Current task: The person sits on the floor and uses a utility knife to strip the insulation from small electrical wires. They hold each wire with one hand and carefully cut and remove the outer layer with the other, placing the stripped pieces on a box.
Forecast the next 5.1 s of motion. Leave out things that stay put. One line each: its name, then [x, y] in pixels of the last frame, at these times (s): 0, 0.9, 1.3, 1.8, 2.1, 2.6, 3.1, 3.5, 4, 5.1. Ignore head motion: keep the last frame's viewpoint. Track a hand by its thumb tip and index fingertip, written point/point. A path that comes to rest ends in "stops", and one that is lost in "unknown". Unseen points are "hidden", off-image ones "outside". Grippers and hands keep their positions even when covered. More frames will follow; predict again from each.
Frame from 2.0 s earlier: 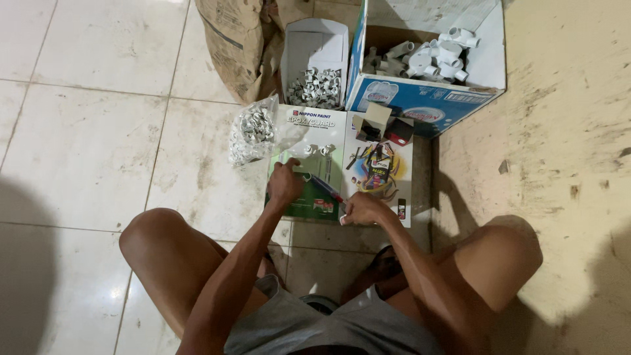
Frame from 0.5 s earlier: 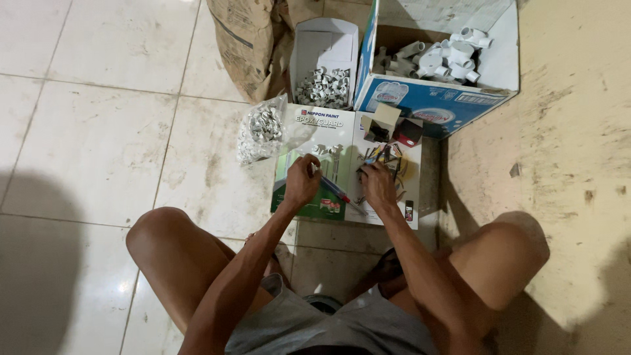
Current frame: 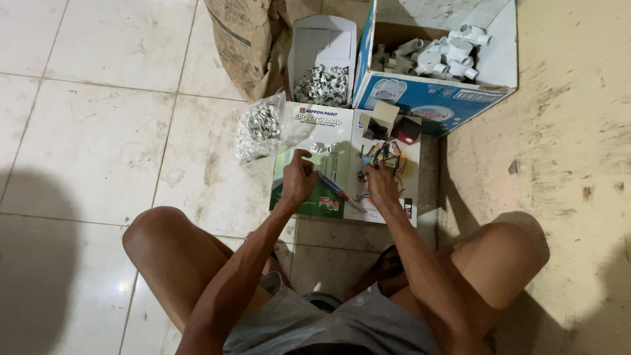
blue and red handled tool: [333, 187] [333, 187] [333, 187] [333, 187] [333, 187] [333, 187] [333, 187] [333, 187] [333, 187] [334, 161]
small white cable clip: [312, 166] [328, 168] [332, 170] [331, 172] [330, 172] [330, 168] [331, 166] [331, 167] [334, 166] [319, 148]
small metal nail: hidden [348, 168] [339, 169] [334, 172] [333, 172] [332, 168] [334, 165] [333, 165] [335, 164] hidden
left hand: [316, 172]/[309, 157] [334, 176]/[331, 162] [332, 177]/[332, 163] [329, 176]/[330, 167] [329, 175]/[330, 167] [331, 171]/[331, 163] [335, 169]/[327, 164] [335, 165]/[339, 173] [336, 166]/[338, 176] [322, 152]/[324, 162]
right hand: [366, 174]/[366, 172] [344, 167]/[344, 164] [341, 169]/[337, 165] [336, 172]/[332, 168] [336, 172]/[334, 168] [335, 169]/[335, 167] [337, 164]/[336, 162] [336, 169]/[335, 165] [338, 166]/[341, 165] [348, 180]/[348, 177]

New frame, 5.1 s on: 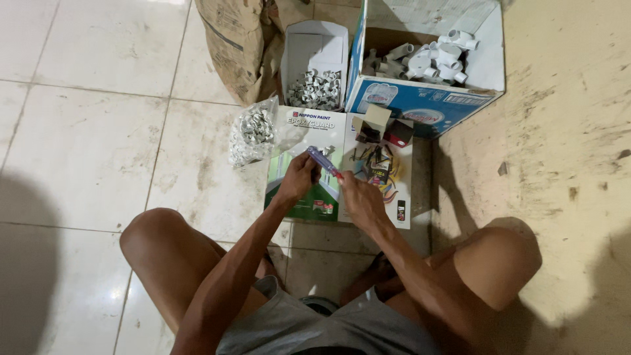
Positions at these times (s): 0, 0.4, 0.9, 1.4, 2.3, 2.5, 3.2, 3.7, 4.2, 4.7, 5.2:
blue and red handled tool: [326, 165] [332, 157] [335, 158] [339, 153] [337, 155] [332, 158] [336, 155] [334, 160] [334, 157] [350, 166] [338, 180]
small white cable clip: [312, 152] [312, 151] [314, 151] [314, 150] [314, 151] [314, 151] [314, 151] [314, 151] [314, 152] [314, 150] [319, 163]
left hand: [315, 156]/[317, 166] [314, 154]/[316, 165] [316, 155]/[316, 166] [314, 156]/[315, 168] [316, 158]/[315, 165] [316, 156]/[315, 165] [316, 159]/[316, 167] [317, 158]/[318, 167] [315, 160]/[317, 169] [311, 149]/[316, 168] [319, 160]/[317, 179]
right hand: [341, 183]/[341, 181] [347, 179]/[344, 179] [343, 180]/[344, 177] [348, 178]/[348, 176] [349, 181]/[347, 181] [343, 183]/[342, 179] [348, 179]/[346, 181] [342, 181]/[342, 183] [342, 184]/[341, 181] [357, 178]/[358, 185] [345, 179]/[351, 175]

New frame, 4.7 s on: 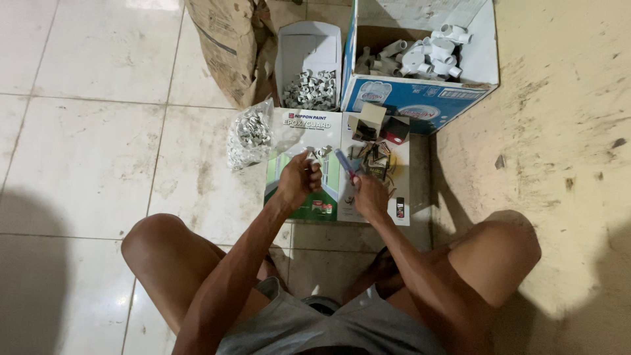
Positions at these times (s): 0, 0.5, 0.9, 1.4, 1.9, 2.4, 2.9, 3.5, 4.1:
blue and red handled tool: [347, 166] [334, 181] [334, 188] stops
small white cable clip: [311, 152] [317, 164] [322, 179] [313, 175] [302, 170] hidden hidden hidden hidden
small white cable clip: hidden hidden hidden hidden [321, 153] [321, 155] [315, 165] [309, 172] [313, 170]
left hand: [308, 150]/[313, 169] [317, 161]/[315, 180] [322, 173]/[326, 188] [314, 174]/[310, 183] [310, 170]/[309, 170] [324, 173]/[326, 154] [311, 179]/[320, 167] [315, 177]/[311, 168] [316, 175]/[316, 166]
right hand: [355, 177]/[356, 185] [343, 179]/[349, 175] [325, 189]/[324, 181] [332, 189]/[334, 186] [337, 162]/[336, 158] [378, 179]/[387, 164] [360, 179]/[358, 164] [355, 182]/[356, 183] [356, 177]/[358, 176]

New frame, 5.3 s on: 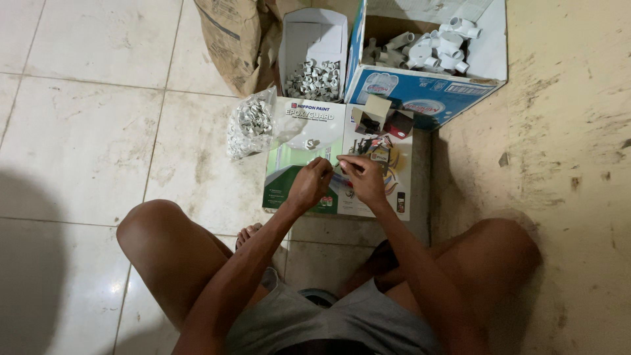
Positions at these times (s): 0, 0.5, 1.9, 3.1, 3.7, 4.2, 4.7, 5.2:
blue and red handled tool: [341, 179] [341, 179] [341, 179] [341, 179] [341, 160] [335, 142] [338, 146] [330, 148]
small white cable clip: [327, 166] [330, 166] [333, 163] [329, 167] [323, 158] [318, 152] stops
left hand: [330, 173]/[329, 174] [330, 172]/[329, 170] [334, 167]/[335, 160] [330, 169]/[334, 172] [322, 157]/[326, 163] [319, 152]/[321, 158] stops
right hand: [342, 160]/[339, 156] [335, 166]/[335, 161] [337, 159]/[337, 157] [339, 160]/[336, 153] [354, 169]/[355, 163] [350, 163]/[348, 163] [353, 166]/[351, 167] [345, 167]/[346, 168]

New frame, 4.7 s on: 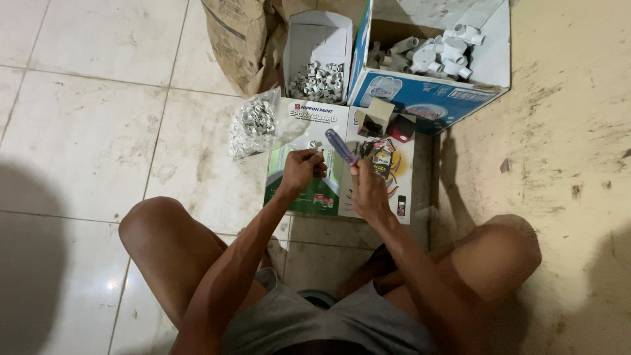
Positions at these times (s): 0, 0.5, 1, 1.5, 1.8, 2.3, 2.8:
blue and red handled tool: [342, 149] [335, 152] [345, 146] [330, 157] [335, 153] [349, 140] [338, 145]

